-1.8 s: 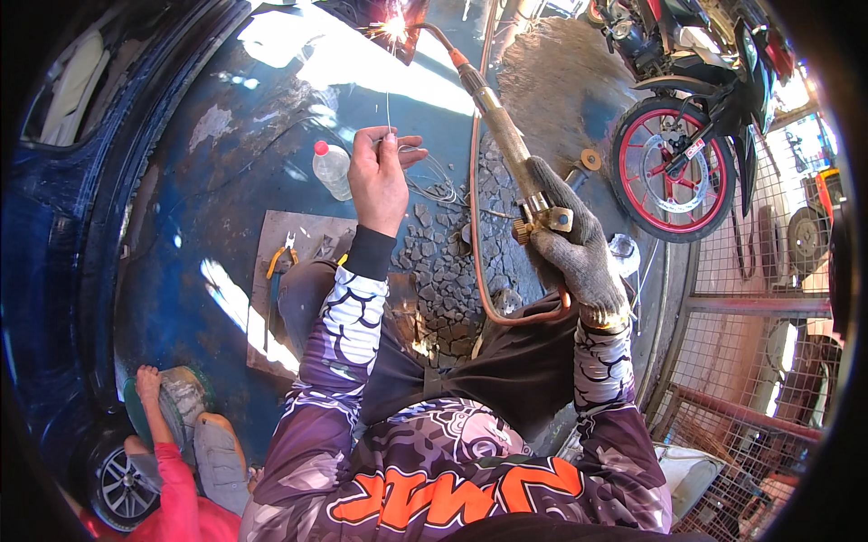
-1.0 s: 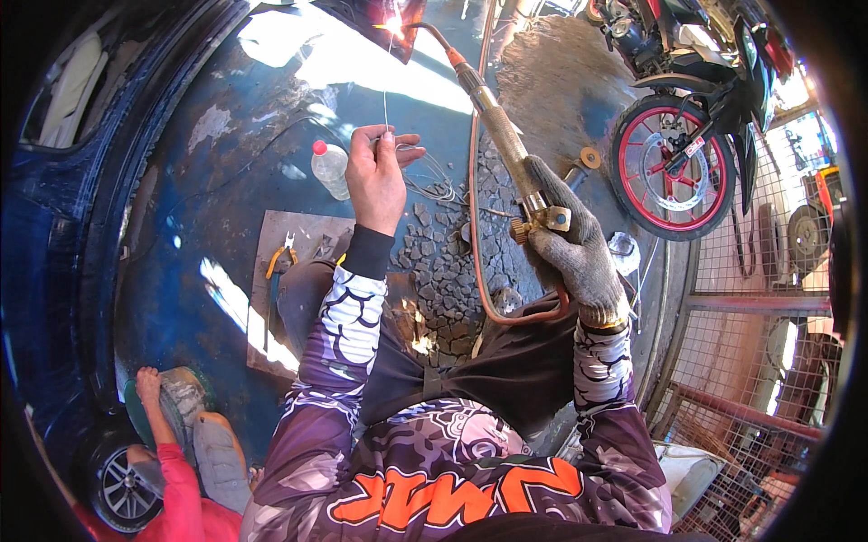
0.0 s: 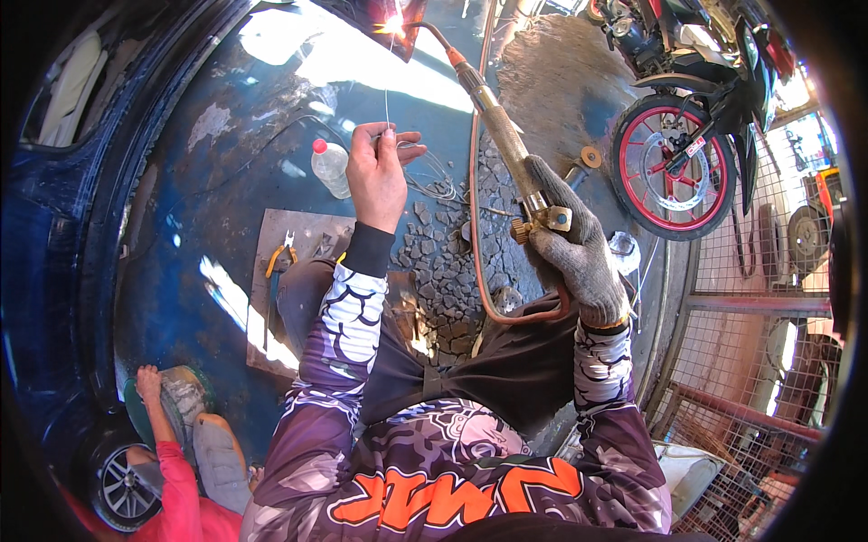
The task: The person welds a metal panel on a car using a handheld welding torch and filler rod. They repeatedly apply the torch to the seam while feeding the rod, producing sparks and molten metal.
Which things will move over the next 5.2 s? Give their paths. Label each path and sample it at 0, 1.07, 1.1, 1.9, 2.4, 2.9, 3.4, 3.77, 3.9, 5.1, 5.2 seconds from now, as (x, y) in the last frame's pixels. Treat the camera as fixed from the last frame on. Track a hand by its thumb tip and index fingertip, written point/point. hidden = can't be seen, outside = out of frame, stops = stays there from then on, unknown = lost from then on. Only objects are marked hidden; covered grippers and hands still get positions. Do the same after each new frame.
brass gas welding torch: (503, 131) (503, 139) (504, 138) (487, 146) (481, 153) (467, 149) (481, 151) (500, 140) stops
thin filler wire: (388, 115) (380, 123) (375, 122) (379, 145) (375, 137) (384, 144) (382, 144) (359, 130) (359, 129) (341, 129) (340, 129)
left hand: (386, 130)/(392, 130) (380, 136)/(388, 134) (376, 137)/(384, 135) (369, 147)/(366, 144) (370, 153)/(377, 149) (379, 152)/(378, 156) (389, 159)/(388, 153) (358, 150)/(365, 143) (356, 151)/(363, 144) (341, 148)/(345, 138) (340, 148)/(346, 138)
right hand: (536, 241)/(533, 175) (539, 250)/(536, 180) (539, 249)/(536, 179) (511, 256)/(503, 176) (504, 260)/(497, 181) (501, 261)/(489, 182) (515, 256)/(505, 179) (535, 253)/(531, 179) (531, 250)/(528, 179) (518, 250)/(511, 173) (518, 250)/(512, 172)

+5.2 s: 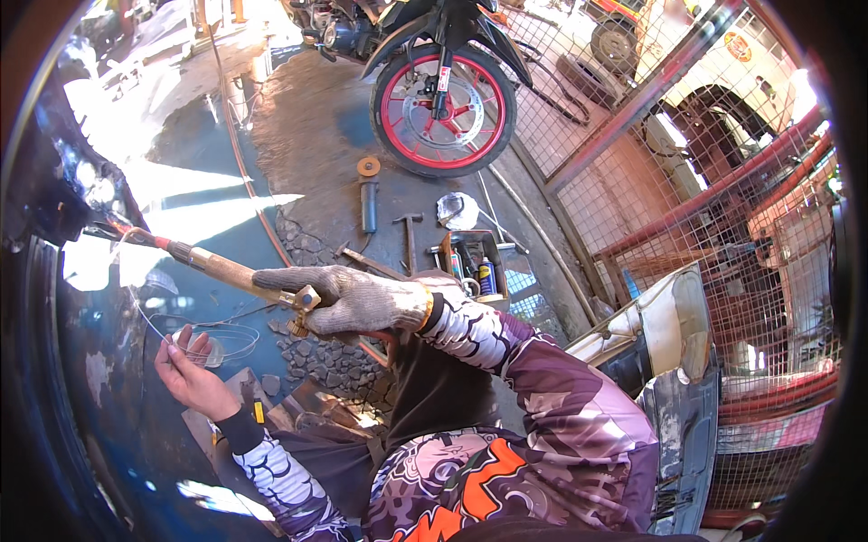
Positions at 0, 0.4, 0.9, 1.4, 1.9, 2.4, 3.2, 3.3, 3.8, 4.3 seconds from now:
brass gas welding torch: (228, 270) (229, 272) (226, 271) (239, 268) (233, 264) (235, 265) (236, 264) (236, 263) (237, 256) (238, 251)
thin filler wire: (159, 333) (158, 332) (156, 331) (160, 327) (165, 323) (167, 323) (167, 323) (167, 323) (167, 313) (170, 306)
left hand: (169, 348)/(168, 335) (167, 345)/(168, 335) (167, 346)/(167, 335) (176, 343)/(173, 333) (176, 340)/(176, 330) (177, 340)/(178, 329) (176, 339)/(178, 328) (176, 338)/(177, 328) (174, 329)/(177, 319) (177, 320)/(180, 311)
right hand: (309, 332)/(264, 278) (308, 328)/(260, 275) (307, 328)/(261, 276) (314, 325)/(272, 272) (317, 321)/(277, 269) (318, 323)/(278, 267) (317, 320)/(281, 266) (317, 321)/(280, 266) (315, 316)/(282, 259) (315, 311)/(284, 258)

